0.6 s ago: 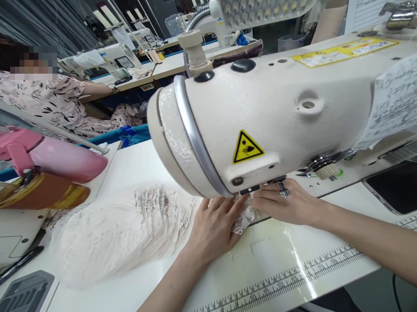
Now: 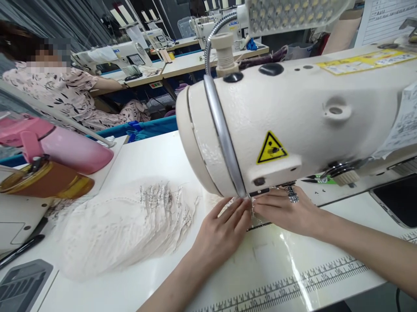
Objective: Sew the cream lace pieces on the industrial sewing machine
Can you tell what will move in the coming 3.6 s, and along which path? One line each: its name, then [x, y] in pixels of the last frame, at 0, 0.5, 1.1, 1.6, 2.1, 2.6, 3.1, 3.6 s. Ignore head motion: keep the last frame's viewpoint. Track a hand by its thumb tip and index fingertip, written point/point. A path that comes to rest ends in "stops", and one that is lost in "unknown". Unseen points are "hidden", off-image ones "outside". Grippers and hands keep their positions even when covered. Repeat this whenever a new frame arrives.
cream lace piece: [249, 213] [247, 209] [252, 211] [254, 207] [253, 205] [211, 192] [210, 199] [210, 198]
left hand: [244, 219]/[250, 216] [238, 213]/[244, 208] [246, 217]/[252, 199] [249, 216]/[252, 197] stops
right hand: [270, 204]/[259, 210] [261, 203]/[253, 210] [266, 195]/[256, 200] [263, 192]/[249, 193] [265, 194]/[253, 189] [261, 203]/[252, 196] unknown

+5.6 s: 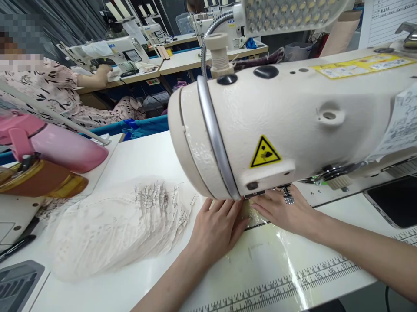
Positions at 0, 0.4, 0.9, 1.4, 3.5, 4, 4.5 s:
cream lace piece: [204, 200] [204, 200] [204, 195] [206, 175] [216, 199] stops
cream lace piece: hidden hidden hidden hidden outside hidden [217, 295]
right hand: [261, 204]/[245, 197] [258, 205]/[248, 194] [254, 205]/[250, 193] [263, 191]/[267, 189] [266, 185]/[268, 188] [264, 189]/[268, 188] [267, 185]/[272, 191]

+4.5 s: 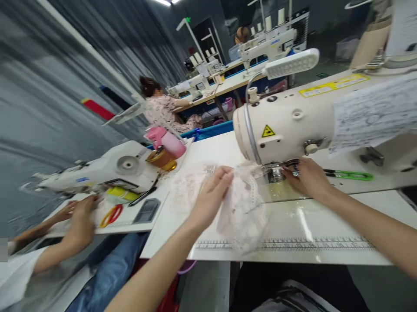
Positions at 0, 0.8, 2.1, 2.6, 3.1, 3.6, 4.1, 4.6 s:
cream lace piece: [244, 209] [267, 208] [272, 206] [271, 203] [271, 203] [268, 191] [264, 191] [265, 186]
left hand: [232, 172]/[234, 179] [266, 195]/[264, 181] [273, 194]/[274, 180] [273, 194]/[274, 179] [274, 195]/[274, 178] [274, 201]/[275, 191] [258, 217]/[266, 211] [262, 197]/[259, 203]
right hand: [287, 172]/[293, 177] [287, 181]/[274, 181] [296, 181]/[280, 178] unknown

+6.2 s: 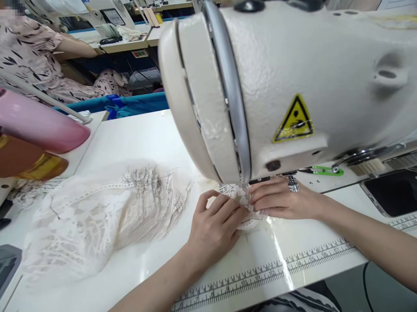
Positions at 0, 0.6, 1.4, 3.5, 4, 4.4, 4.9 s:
cream lace piece: [241, 205] [248, 208] [252, 202] [246, 198] [248, 196] [249, 195] [240, 200]
left hand: [232, 213]/[248, 212] [239, 216]/[253, 202] [240, 212]/[257, 198] [239, 205]/[247, 186] [240, 204]/[248, 185] [232, 205]/[249, 195] [232, 204]/[244, 191]
right hand: [260, 210]/[256, 211] [260, 205]/[254, 204] [261, 194]/[253, 194] [267, 188]/[252, 196] unknown

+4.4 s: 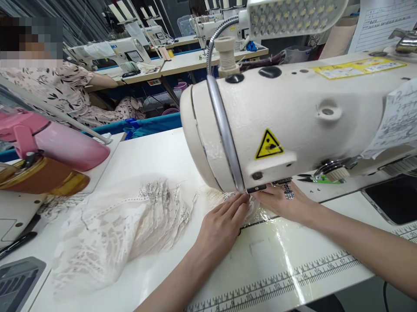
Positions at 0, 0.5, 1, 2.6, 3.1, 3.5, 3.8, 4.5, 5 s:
cream lace piece: [251, 205] [243, 209] [241, 212] [229, 192] [223, 185] [221, 185] [213, 187] [209, 189] [208, 188]
left hand: [236, 214]/[251, 205] [235, 214]/[246, 201] [232, 215]/[246, 197] [242, 217]/[251, 199] [235, 214]/[245, 197] [236, 214]/[249, 199] [236, 212]/[248, 198] [240, 211]/[249, 194] [241, 211]/[249, 194]

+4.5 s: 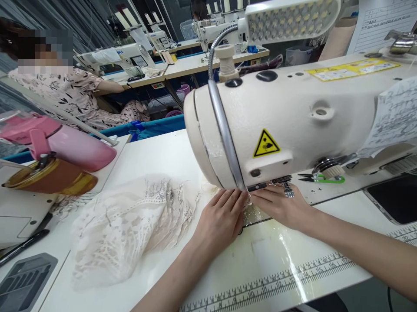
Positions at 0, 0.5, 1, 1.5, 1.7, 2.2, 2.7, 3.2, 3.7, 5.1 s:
cream lace piece: [211, 188] [210, 188] [211, 185] [211, 191] [211, 191] [212, 191] [211, 190] [224, 191] stops
cream lace piece: [117, 232] [117, 232] [117, 232] [117, 232] [117, 232] [117, 232] [117, 232] [119, 226] [260, 246] [258, 236]
left hand: [241, 210]/[249, 193] [243, 210]/[250, 193] [243, 213]/[252, 197] [243, 212]/[248, 197] [242, 210]/[247, 195] [242, 210]/[247, 193] [242, 208]/[246, 191] [161, 218]/[146, 198] [271, 277]/[280, 247] [255, 216]/[255, 196]

